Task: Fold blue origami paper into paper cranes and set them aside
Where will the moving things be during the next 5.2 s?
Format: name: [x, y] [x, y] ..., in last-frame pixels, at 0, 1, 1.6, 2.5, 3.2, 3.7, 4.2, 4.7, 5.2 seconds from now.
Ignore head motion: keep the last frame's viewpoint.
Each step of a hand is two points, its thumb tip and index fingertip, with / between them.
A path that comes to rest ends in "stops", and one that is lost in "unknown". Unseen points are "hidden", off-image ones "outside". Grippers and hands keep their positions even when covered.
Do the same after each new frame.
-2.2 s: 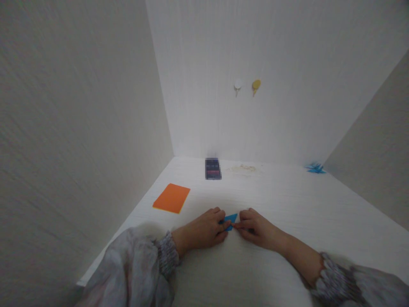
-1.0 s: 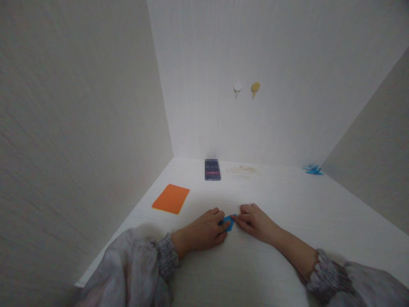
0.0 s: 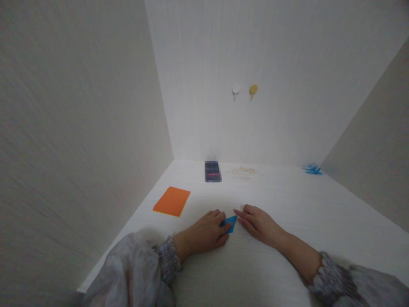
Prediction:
partly folded blue origami paper: [231, 223] [231, 224] [228, 230] [228, 230] stops
left hand: [230, 238]/[233, 227] [230, 235]/[235, 223] [226, 232]/[232, 229] [230, 234]/[230, 227] [228, 226]/[229, 227] [226, 225]/[223, 226] [225, 224]/[223, 225] [224, 226]/[226, 221] [225, 237]/[230, 231]
right hand: [240, 220]/[233, 216] [242, 217]/[237, 213] [232, 237]/[229, 231] [233, 233]/[231, 235] [234, 226]/[232, 227] [234, 223]/[233, 225] [234, 222]/[234, 224] stops

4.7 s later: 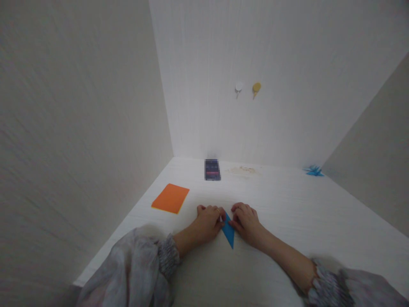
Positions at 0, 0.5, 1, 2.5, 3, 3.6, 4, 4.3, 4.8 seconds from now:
partly folded blue origami paper: [228, 229] [230, 230] [231, 229] [231, 227] [231, 226] [226, 216] [228, 220] [228, 220] [228, 217]
left hand: [222, 224]/[225, 219] [224, 235]/[229, 229] [224, 232]/[224, 233] [223, 225]/[228, 223] [229, 226]/[224, 221] [225, 213]/[218, 200] [225, 218]/[219, 206] [224, 218]/[221, 209] [224, 215]/[223, 208]
right hand: [232, 221]/[234, 221] [232, 222]/[234, 220] [234, 221]/[235, 221] [233, 227]/[231, 224] [233, 216]/[230, 220] [237, 211]/[236, 206] [236, 216]/[234, 211] [235, 216]/[234, 213] [233, 220]/[229, 220]

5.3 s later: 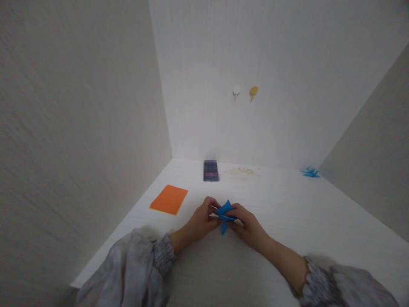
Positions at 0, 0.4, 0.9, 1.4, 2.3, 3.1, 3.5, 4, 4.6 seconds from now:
partly folded blue origami paper: [225, 216] [225, 217] [226, 218] [226, 218] [227, 216] [226, 216] [225, 217] [225, 215] [222, 204]
left hand: [223, 221]/[219, 208] [220, 218]/[217, 206] [220, 218]/[218, 205] [222, 218]/[218, 205] [222, 214]/[218, 204] [223, 213]/[221, 212] [223, 212]/[220, 213] [222, 210]/[221, 213] [219, 202]/[217, 206]
right hand: [228, 223]/[223, 217] [230, 222]/[222, 220] [233, 224]/[220, 219] [231, 225]/[222, 221] [231, 222]/[225, 220] [231, 224]/[222, 221] [230, 227]/[220, 223] [227, 214]/[231, 207] [225, 216]/[225, 216]

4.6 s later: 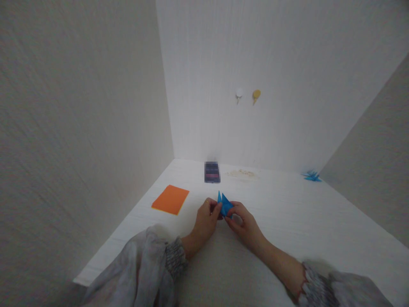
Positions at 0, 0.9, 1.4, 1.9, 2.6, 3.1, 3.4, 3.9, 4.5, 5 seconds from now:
left hand: [222, 204]/[219, 207] [227, 211]/[222, 206] [227, 210]/[220, 206] [227, 208]/[222, 207] [224, 203]/[225, 207] [221, 201]/[222, 203] [221, 199]/[222, 203] [220, 198]/[220, 203] [218, 197]/[220, 201] [213, 193]/[217, 200]
right hand: [228, 218]/[228, 217] [229, 215]/[229, 216] [230, 213]/[235, 209] stops

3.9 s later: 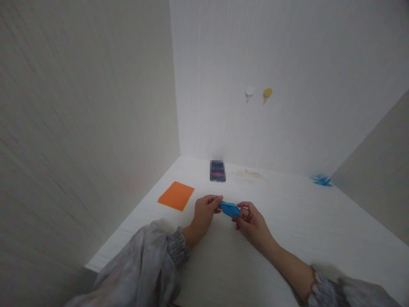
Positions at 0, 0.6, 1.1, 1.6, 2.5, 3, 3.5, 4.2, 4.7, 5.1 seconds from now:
left hand: [223, 197]/[224, 201] [222, 196]/[224, 200] [217, 191]/[220, 198] [222, 197]/[221, 202] [231, 210]/[231, 208] [230, 212]/[230, 212] [228, 210]/[228, 206] [228, 208]/[227, 205] [231, 207]/[229, 205] [232, 208]/[231, 210]
right hand: [235, 217]/[238, 207] [235, 217]/[238, 208] [234, 218]/[239, 208] [234, 217]/[238, 208] [234, 218]/[237, 208] [231, 212]/[233, 214] [231, 217]/[230, 204] [229, 226]/[227, 202] [227, 226]/[226, 203] [238, 211]/[232, 207]

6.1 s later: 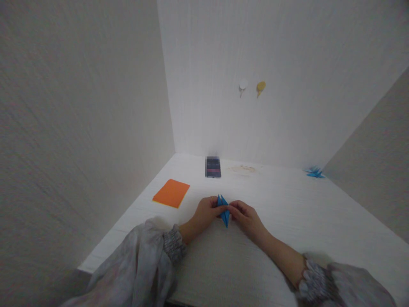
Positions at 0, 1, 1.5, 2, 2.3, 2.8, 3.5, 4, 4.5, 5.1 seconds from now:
partly folded blue origami paper: [224, 211] [223, 204] [221, 202] [220, 202] [219, 202] [219, 202] [219, 211] [222, 216] [222, 210] [222, 209]
left hand: [229, 208]/[228, 210] [226, 201]/[224, 204] [223, 198]/[222, 200] [223, 197]/[222, 200] [223, 196]/[221, 200] [223, 197]/[221, 201] [222, 208]/[217, 197] [222, 210]/[224, 211] [223, 217]/[225, 218] [223, 222]/[224, 219]
right hand: [229, 206]/[228, 209] [227, 208]/[222, 212] [227, 211]/[223, 215] [227, 212]/[224, 216] [227, 212]/[226, 217] [227, 214]/[226, 219] [225, 218]/[222, 214] [227, 221]/[220, 218] [232, 225]/[222, 221] [233, 232]/[223, 225]

